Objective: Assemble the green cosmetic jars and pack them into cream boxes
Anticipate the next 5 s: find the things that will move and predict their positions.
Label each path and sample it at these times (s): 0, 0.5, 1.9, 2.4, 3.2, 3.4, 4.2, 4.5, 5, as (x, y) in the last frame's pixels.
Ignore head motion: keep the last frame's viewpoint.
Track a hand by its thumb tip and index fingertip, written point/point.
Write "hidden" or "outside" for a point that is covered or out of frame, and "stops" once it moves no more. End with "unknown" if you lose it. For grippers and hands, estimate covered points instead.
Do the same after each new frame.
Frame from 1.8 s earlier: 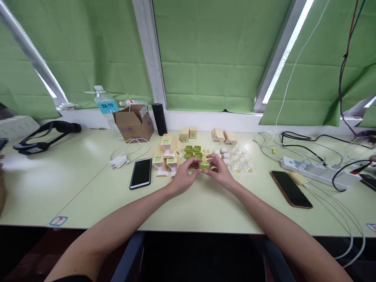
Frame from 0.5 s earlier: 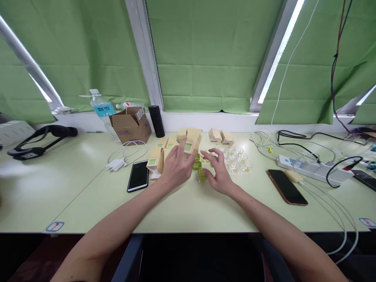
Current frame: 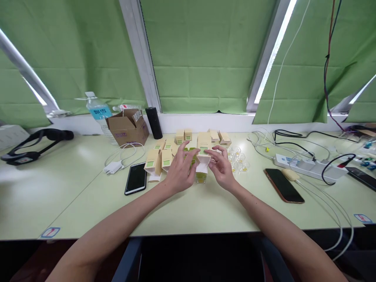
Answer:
green cosmetic jar with clear cover: (201, 178) (201, 178) (201, 178) (201, 178) (201, 178) (202, 176) (205, 172) (207, 171) (209, 169)
cream cardboard box: (204, 150) (198, 154) (194, 156) (195, 156) (194, 154) (192, 154) (192, 158) (200, 174) (195, 176)
left hand: (195, 165)/(201, 152) (195, 165)/(197, 158) (194, 170)/(191, 158) (196, 169)/(193, 160) (197, 170)/(191, 161) (199, 171)/(188, 163) (192, 167)/(184, 155) (198, 180)/(198, 161) (196, 176)/(194, 162)
right hand: (208, 163)/(204, 152) (203, 166)/(200, 159) (202, 173)/(196, 161) (200, 172)/(198, 162) (200, 172)/(194, 165) (201, 175)/(190, 169) (206, 179)/(203, 164) (214, 175)/(209, 164) (211, 175)/(208, 163)

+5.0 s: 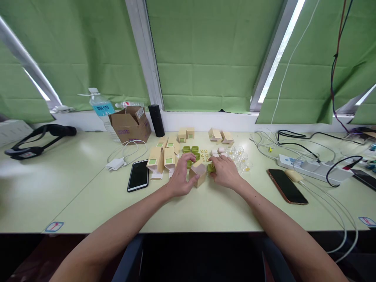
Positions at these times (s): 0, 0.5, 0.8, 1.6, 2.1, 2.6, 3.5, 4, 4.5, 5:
green cosmetic jar with clear cover: (211, 168) (215, 154) (213, 156) (208, 161) (204, 164) (200, 171) (200, 174) (200, 174) hidden hidden
left hand: (198, 174)/(197, 161) (194, 170)/(196, 169) (194, 170)/(195, 170) (193, 168)/(195, 168) (192, 169)/(197, 158) (192, 172)/(198, 157) (191, 170)/(198, 157) (198, 168)/(193, 161) (199, 170)/(198, 168) (197, 174)/(198, 170)
right hand: (212, 174)/(210, 162) (213, 159)/(217, 148) (213, 162)/(220, 151) (208, 168)/(212, 157) (204, 170)/(206, 161) (204, 171)/(201, 172) (211, 161)/(210, 158) (203, 168)/(205, 162) (204, 170)/(203, 167) (203, 172)/(204, 171)

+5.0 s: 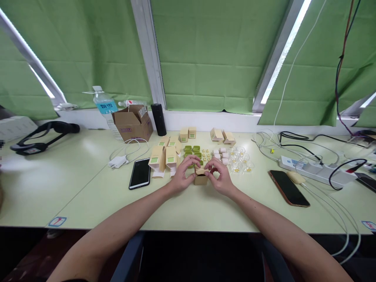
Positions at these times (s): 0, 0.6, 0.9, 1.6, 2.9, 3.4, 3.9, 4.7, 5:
cream cardboard box: (200, 177) (201, 176) (201, 176) (202, 175) (198, 135) (192, 136) stops
left hand: (198, 173)/(199, 170) (199, 175)/(198, 175) (198, 172)/(198, 175) (192, 166)/(196, 164) (196, 138)/(202, 128) (192, 140)/(197, 132) (198, 148)/(199, 145) (196, 145)/(198, 139) (190, 154)/(195, 152)
right hand: (205, 171)/(206, 171) (206, 173)/(206, 176) (206, 174)/(207, 177) (210, 169)/(210, 165) (199, 200)/(197, 203) (197, 200)/(196, 202) (197, 199)/(195, 200) (197, 196)/(196, 196) (195, 197)/(197, 198)

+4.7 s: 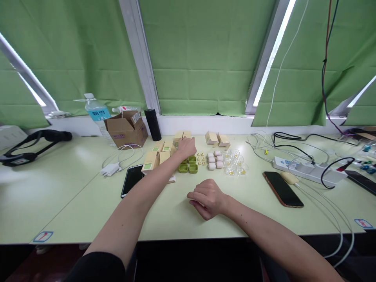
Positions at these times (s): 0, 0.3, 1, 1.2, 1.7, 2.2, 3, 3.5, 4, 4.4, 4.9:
green jar shell: (193, 168) (193, 168) (193, 168) (195, 171) (194, 172) (190, 156) (191, 161) (195, 168) (196, 170) stops
left hand: (192, 149)/(194, 143) (185, 159)/(190, 156) (194, 174)/(195, 164) (194, 175)/(195, 168) (194, 176)/(195, 169) (190, 160)/(190, 150) (194, 167)/(193, 154) (194, 169)/(199, 159) (197, 171)/(201, 162) stops
right hand: (192, 201)/(190, 202) (190, 202)/(193, 204) (192, 202)/(191, 203) (192, 197)/(195, 200) (207, 173)/(201, 170) (201, 172)/(199, 170) (210, 164)/(205, 161) (206, 168)/(202, 164) (205, 171)/(197, 170) (205, 170)/(200, 170) (204, 170)/(200, 173)

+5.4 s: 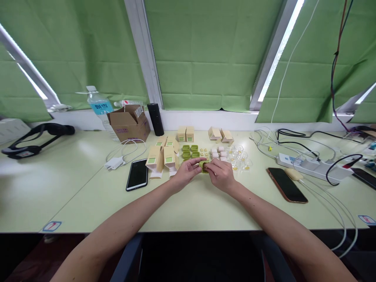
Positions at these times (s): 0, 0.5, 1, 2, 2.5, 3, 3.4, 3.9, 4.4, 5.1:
left hand: (204, 168)/(207, 160) (204, 167)/(206, 158) (204, 167)/(198, 159) (196, 158)/(195, 159) (203, 169)/(203, 157) (202, 169)/(203, 157) (202, 168)/(203, 158) (203, 168)/(203, 157) (204, 169)/(203, 157) (200, 165)/(202, 157)
right hand: (207, 166)/(203, 168) (207, 166)/(201, 166) (204, 167)/(205, 156) (206, 165)/(207, 156) (206, 167)/(203, 156) (206, 167)/(201, 164) (206, 168)/(199, 164) (207, 167)/(201, 165) (207, 168)/(200, 165) (205, 169)/(200, 161)

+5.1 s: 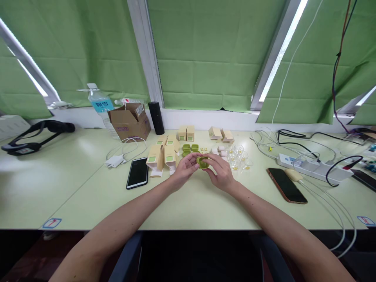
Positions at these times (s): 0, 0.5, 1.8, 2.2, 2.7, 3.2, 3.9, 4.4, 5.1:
green jar shell: (203, 162) (196, 154) (199, 159) (200, 160) (201, 162) (198, 163) (197, 157) (199, 161) (197, 161)
white jar insert: hidden (214, 158) (206, 160) (206, 161) (206, 162) (204, 163) (201, 160) (202, 165) (200, 165)
left hand: (201, 165)/(203, 156) (195, 157)/(194, 149) (202, 163)/(198, 155) (203, 165)/(199, 157) (205, 168)/(200, 160) (204, 169)/(203, 158) (203, 161)/(202, 154) (204, 164)/(207, 160) (203, 162)/(203, 156)
right hand: (205, 168)/(200, 161) (218, 164)/(213, 159) (204, 161)/(203, 161) (204, 161)/(203, 160) (203, 161)/(203, 162) (200, 165)/(201, 163) (204, 168)/(202, 156) (205, 166)/(200, 162) (204, 167)/(198, 161)

